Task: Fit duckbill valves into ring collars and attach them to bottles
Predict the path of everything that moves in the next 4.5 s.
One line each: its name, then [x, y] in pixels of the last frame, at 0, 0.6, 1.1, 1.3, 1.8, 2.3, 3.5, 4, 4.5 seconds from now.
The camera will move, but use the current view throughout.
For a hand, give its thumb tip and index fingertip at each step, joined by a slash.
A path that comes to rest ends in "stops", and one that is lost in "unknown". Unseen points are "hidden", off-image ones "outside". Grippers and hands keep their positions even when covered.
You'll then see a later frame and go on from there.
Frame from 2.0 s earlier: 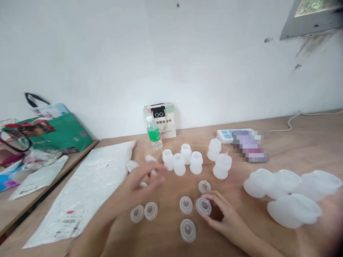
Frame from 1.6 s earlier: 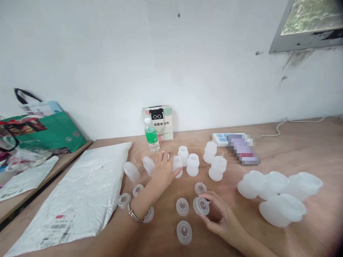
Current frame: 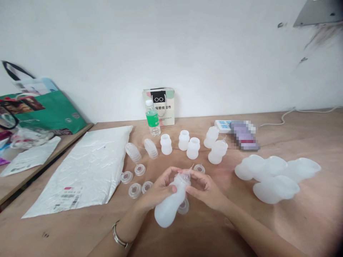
small frosted plastic bottle: [170, 205] [170, 207] [172, 172] [172, 171] [173, 174] [168, 169] [173, 188] [171, 195] [229, 173]
clear ring collar with spout: [184, 178] [185, 183] [190, 159] [188, 158] [192, 165] [186, 158] [200, 187] [201, 189] [245, 165]
left hand: [177, 188]/[183, 174] [179, 193]/[184, 173] [172, 177]/[170, 166] [168, 167]/[169, 169] [172, 175]/[170, 168] [166, 168]/[164, 164] [168, 188]/[165, 177] [167, 201]/[162, 183] [173, 189]/[174, 174]
right hand: [186, 189]/[179, 173] [185, 198]/[179, 178] [186, 166]/[187, 154] [187, 159]/[185, 152] [188, 168]/[189, 159] [199, 162]/[192, 152] [188, 195]/[197, 189] [187, 195]/[197, 194] [233, 168]/[239, 159]

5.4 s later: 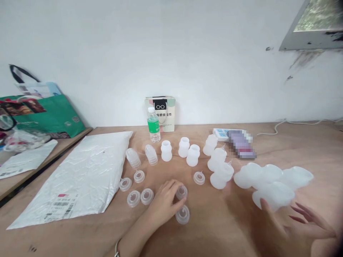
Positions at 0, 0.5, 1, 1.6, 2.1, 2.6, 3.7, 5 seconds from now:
clear ring collar with spout: [181, 192] [181, 192] [175, 176] [170, 177] [170, 176] [168, 175] [171, 181] [242, 195]
tall frosted plastic bottle: [274, 196] [240, 197] [214, 198] [194, 187] [194, 191] [191, 187] [194, 198] [233, 201]
left hand: [184, 199]/[185, 192] [183, 199]/[184, 192] [173, 178]/[172, 169] [172, 178]/[174, 172] [172, 178]/[175, 172] [169, 176]/[172, 169] [173, 186]/[176, 176] [184, 228]/[188, 212]

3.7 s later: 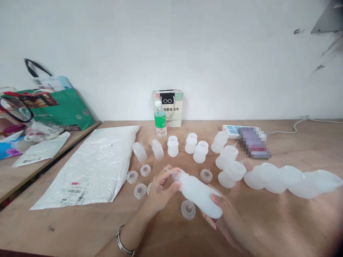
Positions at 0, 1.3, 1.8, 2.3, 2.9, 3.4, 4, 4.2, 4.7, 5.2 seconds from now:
clear ring collar with spout: [177, 177] [254, 196] stops
tall frosted plastic bottle: [202, 196] [244, 201] stops
clear ring collar with spout: [188, 210] [189, 210] [188, 207] [175, 175] [173, 174] [174, 175] [180, 164] [179, 166] [174, 168] [176, 172]
tall frosted plastic bottle: [318, 184] [318, 184] [314, 184] [220, 221] [198, 188] [197, 192] [197, 187] [194, 189] [192, 191] [190, 199]
left hand: [179, 182]/[183, 172] [190, 224]/[194, 209] [186, 218]/[193, 206] [174, 180]/[176, 168] [176, 175]/[176, 170] [176, 175]/[176, 175] [170, 166]/[172, 157] [172, 168]/[174, 160] [174, 172]/[177, 165] [177, 175]/[183, 170]
right hand: [209, 192]/[197, 196] [285, 208]/[294, 203] [289, 181]/[298, 179] [223, 230]/[229, 206] [199, 197]/[200, 183] [194, 199]/[196, 184] [203, 179]/[191, 182] [201, 180]/[191, 182] [202, 184]/[189, 186] [187, 206]/[191, 195]

